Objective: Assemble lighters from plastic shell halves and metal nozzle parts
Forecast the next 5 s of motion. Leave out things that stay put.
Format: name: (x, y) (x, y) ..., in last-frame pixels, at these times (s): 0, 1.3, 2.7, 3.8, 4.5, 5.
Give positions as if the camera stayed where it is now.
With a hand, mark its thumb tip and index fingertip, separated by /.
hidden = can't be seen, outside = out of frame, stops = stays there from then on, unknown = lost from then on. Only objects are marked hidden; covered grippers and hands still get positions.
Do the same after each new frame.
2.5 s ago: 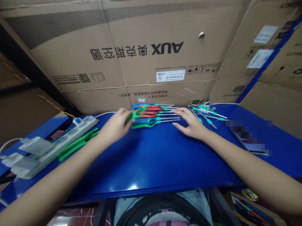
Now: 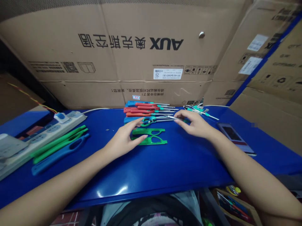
metal nozzle with teal collar: (174, 118) (169, 141) stops
left hand: (146, 138)/(145, 120) (147, 139)/(151, 137) (146, 142)/(147, 137) (140, 147)/(146, 136) (143, 146)/(148, 138) (146, 142)/(150, 140)
right hand: (177, 121)/(175, 120) (171, 142)/(170, 142) (171, 139)/(173, 143) stops

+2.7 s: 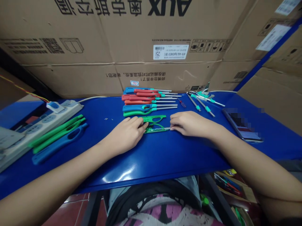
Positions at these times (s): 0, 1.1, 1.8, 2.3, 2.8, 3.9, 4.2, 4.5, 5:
green lighter shell half (base): (152, 129) (151, 130) (152, 129) (152, 130) (152, 131) (154, 134) (157, 134) stops
metal nozzle with teal collar: (170, 129) (169, 129) (170, 129) (170, 129) (170, 130) (180, 126) stops
left hand: (146, 130)/(148, 125) (141, 135)/(147, 124) (144, 134)/(149, 126) (146, 130)/(151, 129) (146, 133)/(148, 132) (152, 138)/(158, 129) (151, 139)/(158, 131) (150, 139)/(155, 132) (149, 140)/(158, 134)
right hand: (173, 127)/(175, 131) (174, 128)/(174, 131) (174, 128)/(175, 131) (174, 128)/(176, 131) (174, 128)/(175, 131) (162, 130)/(161, 132) (163, 130)/(162, 132) (166, 137)/(163, 134) (164, 137)/(169, 137)

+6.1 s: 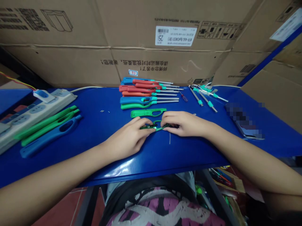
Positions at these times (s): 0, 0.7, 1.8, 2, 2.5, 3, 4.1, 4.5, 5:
green lighter shell half (base): (155, 127) (154, 127) (155, 126) (157, 126) (156, 126) (156, 126) (157, 126) (153, 128) (149, 129)
metal nozzle with teal collar: (180, 121) hidden (194, 123) stops
small teal trigger: hidden hidden hidden hidden hidden hidden (183, 110) (167, 119) (156, 126)
left hand: (148, 134)/(159, 132) (147, 134)/(157, 133) (146, 132)/(157, 132) (145, 131)/(156, 132) (145, 131)/(156, 131) (145, 131)/(155, 131) (147, 131)/(156, 130) (150, 132)/(156, 125) (151, 132)/(153, 127)
right hand: (166, 129)/(162, 130) (167, 132)/(164, 132) (212, 93)/(212, 91) (206, 94)/(207, 90) (201, 93)/(194, 92) (200, 95)/(198, 95) (182, 114)/(182, 107) (172, 120)/(173, 121) (162, 127)/(162, 130)

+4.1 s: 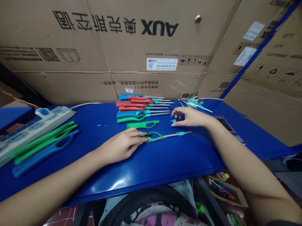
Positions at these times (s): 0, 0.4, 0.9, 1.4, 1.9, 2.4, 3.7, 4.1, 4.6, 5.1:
green lighter shell half (base): (151, 137) (147, 139) (144, 141) (142, 141) (149, 139) (149, 139) (143, 140) (141, 142) (145, 141) (145, 141)
metal nozzle with teal collar: (179, 134) (179, 134) (179, 134) (179, 134) (179, 134) (179, 134) (179, 134) (182, 130) stops
small teal trigger: (174, 121) (160, 130) (149, 137) (149, 138) (154, 136) hidden hidden hidden (150, 138) (150, 138)
clear plastic fuel tank: hidden hidden hidden hidden hidden hidden (141, 127) (133, 125) (143, 133) (142, 133)
left hand: (141, 142)/(150, 141) (144, 143)/(150, 136) (145, 143)/(147, 138) (145, 145)/(147, 137) (143, 144)/(152, 135) (142, 144)/(150, 138) (145, 130)/(148, 132) (138, 123)/(137, 129) (146, 137)/(144, 139) (146, 135)/(146, 134)
right hand: (173, 125)/(173, 119) (164, 131)/(165, 132) (155, 138)/(156, 140) (156, 139)/(156, 143) (159, 132)/(154, 132) (195, 104)/(192, 100) (148, 137)/(148, 133) (153, 144)/(151, 144) (151, 136)/(153, 135) (153, 129)/(152, 135)

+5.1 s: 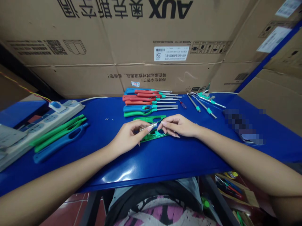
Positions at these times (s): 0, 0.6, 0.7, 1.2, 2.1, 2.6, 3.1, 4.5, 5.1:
clear plastic fuel tank: (149, 127) (150, 129) (149, 128) (149, 128) (150, 129) (152, 131) (152, 129) (150, 133) (151, 134)
left hand: (153, 129)/(152, 129) (154, 131)/(153, 130) (153, 130)/(153, 128) (154, 129)/(152, 127) (154, 132)/(154, 129) (154, 133)/(156, 132) (155, 132)/(156, 130) (152, 134)/(151, 135) (151, 137)/(152, 136)
right hand: (161, 124)/(159, 130) (160, 128)/(161, 131) (160, 129)/(160, 129) (161, 128)/(160, 130) (160, 127)/(160, 130) (158, 129)/(161, 132) (158, 126)/(163, 129) (162, 119)/(162, 120) (158, 131)/(156, 124)

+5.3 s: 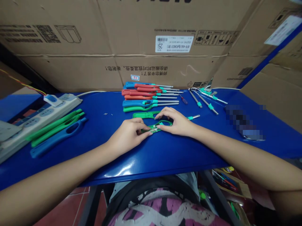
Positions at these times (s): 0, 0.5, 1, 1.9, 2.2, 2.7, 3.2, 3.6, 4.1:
green lighter shell half (cover): (147, 115) (147, 115) (147, 115) (157, 114) (159, 111) (156, 124) (156, 126) stops
metal nozzle with teal collar: (190, 118) hidden hidden hidden hidden hidden (198, 118) stops
left hand: (151, 133)/(151, 132) (150, 133)/(151, 128) (155, 139)/(162, 130) (152, 132)/(157, 129) (148, 124)/(153, 112) (151, 131)/(154, 120) (151, 132)/(152, 125) stops
right hand: (158, 126)/(155, 120) (170, 126)/(166, 125) (170, 126)/(166, 127) (169, 116)/(170, 115) (167, 112)/(169, 110) (165, 127)/(159, 119) (164, 130)/(158, 122) stops

